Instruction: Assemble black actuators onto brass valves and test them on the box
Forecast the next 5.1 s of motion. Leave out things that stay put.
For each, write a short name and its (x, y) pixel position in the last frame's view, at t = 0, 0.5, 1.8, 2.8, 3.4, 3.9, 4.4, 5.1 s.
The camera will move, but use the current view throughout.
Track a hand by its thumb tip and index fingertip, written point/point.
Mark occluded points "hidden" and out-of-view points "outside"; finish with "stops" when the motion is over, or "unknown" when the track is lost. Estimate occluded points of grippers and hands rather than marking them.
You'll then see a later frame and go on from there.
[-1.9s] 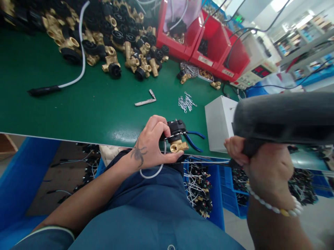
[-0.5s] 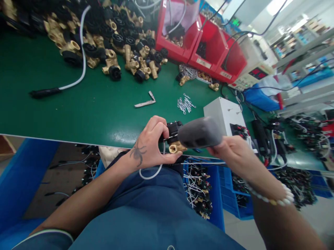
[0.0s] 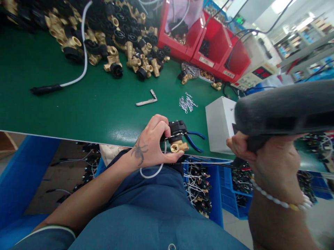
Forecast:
dark grey rubber mallet: (277, 124) (197, 137) (253, 124) (203, 133) (278, 122) (195, 137) (245, 126) (216, 132)
right hand: (265, 124)/(231, 151) (224, 134)/(215, 158) (239, 126)/(219, 152) (210, 147)/(212, 144) (246, 136)/(232, 154) (208, 148)/(218, 163) (235, 137)/(228, 159) (219, 140)/(222, 159)

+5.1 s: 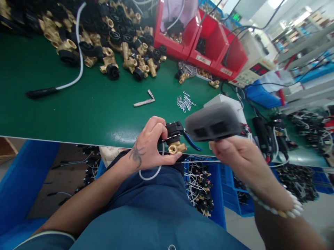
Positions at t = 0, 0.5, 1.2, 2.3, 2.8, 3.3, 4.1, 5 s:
black actuator with brass valve and grey cable: (174, 135) (175, 136) (174, 136) (174, 135) (174, 136) (168, 136) (170, 137) (167, 132)
dark grey rubber mallet: (214, 130) (274, 117) (272, 117) (250, 120) (201, 132) (191, 137) (197, 136) (212, 111)
left hand: (177, 148)/(165, 140) (177, 148)/(165, 141) (177, 148)/(165, 141) (176, 149)/(164, 141) (176, 148)/(164, 140) (175, 149)/(163, 141) (175, 150)/(164, 142) (169, 146)/(158, 137)
right hand: (217, 139)/(221, 157) (231, 133)/(223, 156) (233, 133)/(226, 158) (226, 133)/(222, 157) (215, 139)/(216, 159) (202, 145)/(211, 161) (206, 144)/(215, 160) (218, 117)/(205, 137)

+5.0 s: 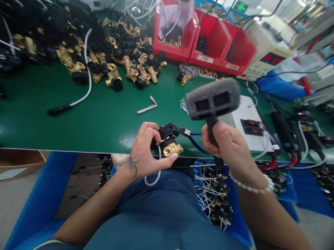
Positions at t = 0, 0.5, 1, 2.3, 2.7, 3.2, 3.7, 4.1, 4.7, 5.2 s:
black actuator with brass valve and grey cable: (169, 138) (168, 140) (169, 140) (193, 143) (208, 143) (210, 142) (168, 133) (182, 138) (185, 140) (184, 140)
dark grey rubber mallet: (212, 113) (213, 129) (239, 121) (163, 96) stops
blue-handled cutting pliers: (193, 138) (193, 138) (193, 138) (193, 138) (193, 138) (193, 138) (193, 138) (224, 132) (276, 134) (223, 143)
left hand: (172, 151)/(159, 143) (172, 154)/(159, 147) (172, 154)/(159, 147) (197, 163)/(192, 151) (204, 154)/(207, 149) (215, 164)/(212, 146) (170, 149)/(159, 138) (185, 156)/(172, 141) (189, 158)/(177, 144) (189, 158)/(176, 144)
right hand: (216, 120)/(207, 141) (212, 139)/(220, 156) (214, 138)/(220, 159) (203, 141)/(188, 121) (214, 145)/(204, 125) (217, 142)/(206, 126) (192, 137)/(201, 123) (223, 133)/(202, 136) (237, 141)/(237, 133) (222, 145)/(217, 139)

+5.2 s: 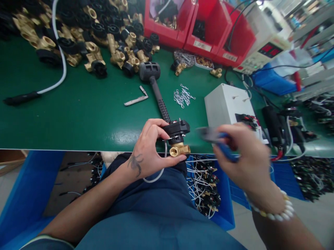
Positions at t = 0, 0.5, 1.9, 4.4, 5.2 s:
black actuator with brass valve and grey cable: (177, 135) (175, 133) (189, 136) (162, 116) (162, 120)
blue-handled cutting pliers: (218, 140) (195, 142) (192, 133) stops
left hand: (182, 155)/(168, 140) (181, 154)/(166, 139) (189, 132)/(182, 124) (155, 108)/(151, 104) (153, 112)/(157, 109)
right hand: (217, 141)/(212, 135) (205, 142)/(199, 137) (213, 124)/(205, 110) unknown

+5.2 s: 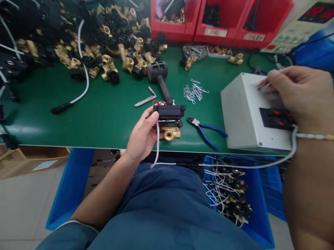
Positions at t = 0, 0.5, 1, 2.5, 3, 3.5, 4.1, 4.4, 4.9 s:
black actuator with brass valve and grey cable: (169, 118) (170, 119) (169, 118) (167, 118) (166, 114) (157, 113) (160, 111) stops
left hand: (159, 110)/(164, 107) (158, 111)/(165, 107) (157, 109)/(162, 106) (160, 111)/(166, 108) (156, 108)/(162, 104) (145, 108)/(161, 107) stops
right hand: (267, 76)/(258, 83) (268, 75)/(257, 83) (269, 75)/(258, 83) (298, 48)/(262, 87) (291, 50)/(260, 86) (294, 53)/(260, 87) (296, 53)/(259, 87) (296, 53)/(260, 86) (291, 56)/(257, 83)

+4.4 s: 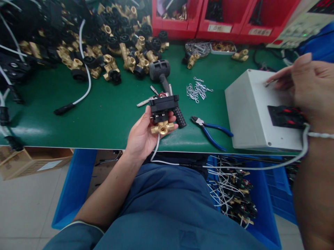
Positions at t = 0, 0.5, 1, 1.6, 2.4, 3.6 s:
black actuator with brass valve and grey cable: (163, 111) (164, 111) (160, 113) (162, 113) (169, 114) (174, 115)
left hand: (148, 106)/(164, 106) (148, 107)/(164, 107) (148, 107)/(164, 106) (149, 109)/(164, 108) (172, 117)/(160, 104) (168, 109)/(165, 106)
right hand: (309, 46)/(267, 83) (303, 50)/(264, 80) (316, 38)/(271, 82) (306, 44)/(269, 83) (310, 48)/(269, 82) (310, 49)/(270, 82)

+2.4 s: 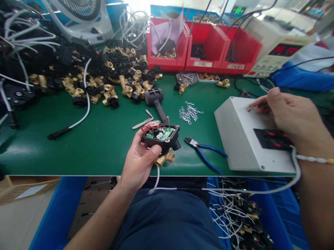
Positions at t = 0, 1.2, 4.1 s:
left hand: (163, 144)/(153, 129) (160, 135)/(158, 130) (145, 129)/(169, 132)

